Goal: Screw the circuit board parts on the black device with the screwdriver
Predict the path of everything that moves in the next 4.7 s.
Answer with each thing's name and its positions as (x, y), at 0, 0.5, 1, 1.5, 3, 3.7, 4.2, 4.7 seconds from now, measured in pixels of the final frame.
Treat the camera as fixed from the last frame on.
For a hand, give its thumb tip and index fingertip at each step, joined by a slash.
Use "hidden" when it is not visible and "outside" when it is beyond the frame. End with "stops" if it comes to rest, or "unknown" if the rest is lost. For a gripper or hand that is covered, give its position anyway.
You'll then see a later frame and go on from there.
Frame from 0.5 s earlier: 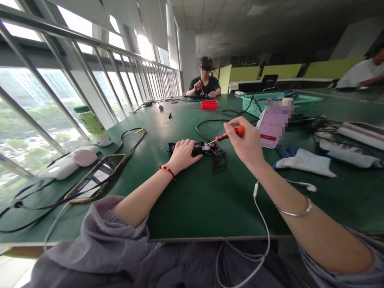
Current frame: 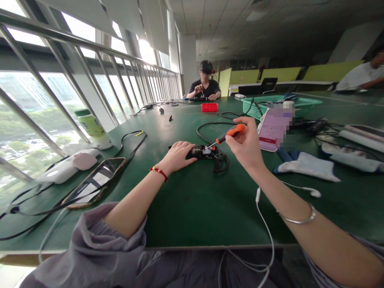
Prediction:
orange-handled screwdriver: (229, 134) (231, 141) (227, 135) (230, 138) (228, 143) (229, 137) (228, 140) (227, 142)
left hand: (196, 159)/(196, 147) (189, 151)/(190, 153) (187, 150)/(188, 151) (191, 155)/(191, 156) (194, 158)/(193, 149) (193, 154)/(193, 150) (194, 156)/(192, 150) (194, 158)/(192, 150)
right hand: (225, 135)/(232, 124) (225, 131)/(228, 132) (225, 135)/(229, 125) (224, 133)/(229, 129) (221, 136)/(223, 137) (224, 133)/(227, 130) (221, 136)/(224, 133) (221, 136)/(224, 136)

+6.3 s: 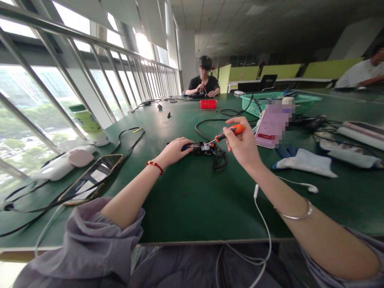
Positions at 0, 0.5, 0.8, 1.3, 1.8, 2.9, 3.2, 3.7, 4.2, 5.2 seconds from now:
right hand: (225, 129)/(227, 126) (221, 130)/(223, 133) (219, 132)/(224, 130) (223, 131)/(226, 128) (222, 132)/(227, 125) (223, 130)/(226, 129) (221, 132)/(225, 127) (222, 131)/(226, 129) (223, 131)/(229, 124) (223, 129)/(228, 127)

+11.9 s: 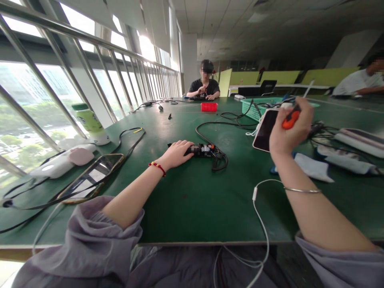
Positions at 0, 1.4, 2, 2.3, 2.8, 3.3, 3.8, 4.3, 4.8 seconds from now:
orange-handled screwdriver: (296, 111) (233, 138) (232, 140) (234, 140) (232, 140) (231, 136) (233, 140) (224, 137) (205, 160)
black corded device with circuit board: (194, 150) (194, 150) (194, 150) (194, 149) (194, 150) (193, 150) (191, 151) (187, 149) (167, 144)
left hand: (193, 154)/(195, 146) (193, 154)/(194, 146) (194, 154)/(194, 146) (195, 155)/(195, 147) (195, 155)/(195, 147) (195, 157)/(193, 149) (194, 157)/(191, 149) (190, 156)/(187, 150) (174, 148)/(168, 150)
right hand: (253, 122)/(253, 120) (229, 129)/(232, 138) (225, 134)/(228, 137) (226, 132)/(230, 130) (225, 135)/(229, 129) (225, 135)/(231, 123) (225, 132)/(226, 133) (219, 137)/(224, 131) (204, 168)/(198, 162)

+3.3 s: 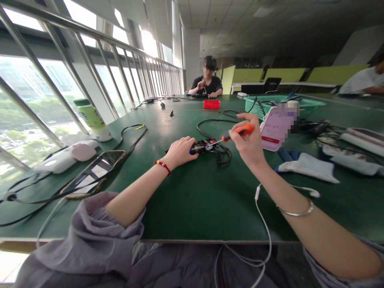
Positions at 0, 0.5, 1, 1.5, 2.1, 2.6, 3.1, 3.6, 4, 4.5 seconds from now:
orange-handled screwdriver: (235, 134) (237, 138) (229, 135) (208, 158) (211, 158) (218, 146) (227, 138) (224, 142) stops
black corded device with circuit board: (195, 148) (194, 148) (189, 147) (169, 141) (133, 136) (140, 127) (199, 147) stops
left hand: (197, 154)/(195, 147) (197, 155)/(194, 147) (192, 153)/(189, 147) (176, 146)/(170, 147) (136, 137)/(134, 131) (143, 129)/(144, 121) (205, 151)/(205, 144) (148, 140)/(156, 129) (150, 139)/(161, 137) (150, 147)/(152, 151)
right hand: (229, 132)/(236, 120) (230, 129)/(231, 131) (223, 134)/(228, 129) (207, 166)/(201, 160) (209, 167)/(203, 161) (212, 152)/(210, 146) (220, 142)/(220, 137) (219, 149)/(217, 143) stops

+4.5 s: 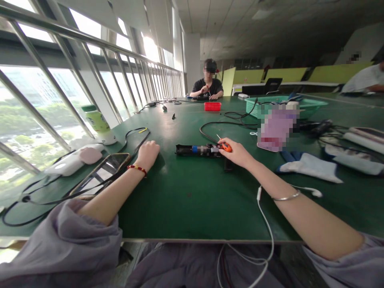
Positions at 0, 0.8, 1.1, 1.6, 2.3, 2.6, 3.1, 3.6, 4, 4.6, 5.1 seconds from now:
orange-handled screwdriver: (226, 145) (223, 146) (222, 146) (222, 146) (219, 149) (219, 150) (219, 150) (219, 150) (219, 150) (228, 135) (228, 143)
left hand: (153, 149)/(156, 153) (202, 144)/(204, 145) (208, 146)/(211, 147) (208, 150)/(209, 152) (193, 145)/(195, 147) (206, 149)/(211, 148) (208, 153)/(210, 154) (206, 151)/(208, 154) (208, 155)/(209, 156) (210, 170)/(209, 155) (209, 170)/(210, 158)
right hand: (220, 151)/(218, 145) (217, 151)/(214, 145) (217, 151)/(214, 145) (218, 151)/(214, 145) (214, 155)/(211, 150) (214, 155)/(211, 149) (214, 156)/(210, 150) (214, 156)/(210, 150) (214, 156)/(210, 150) (223, 137)/(227, 137) (222, 143)/(227, 143)

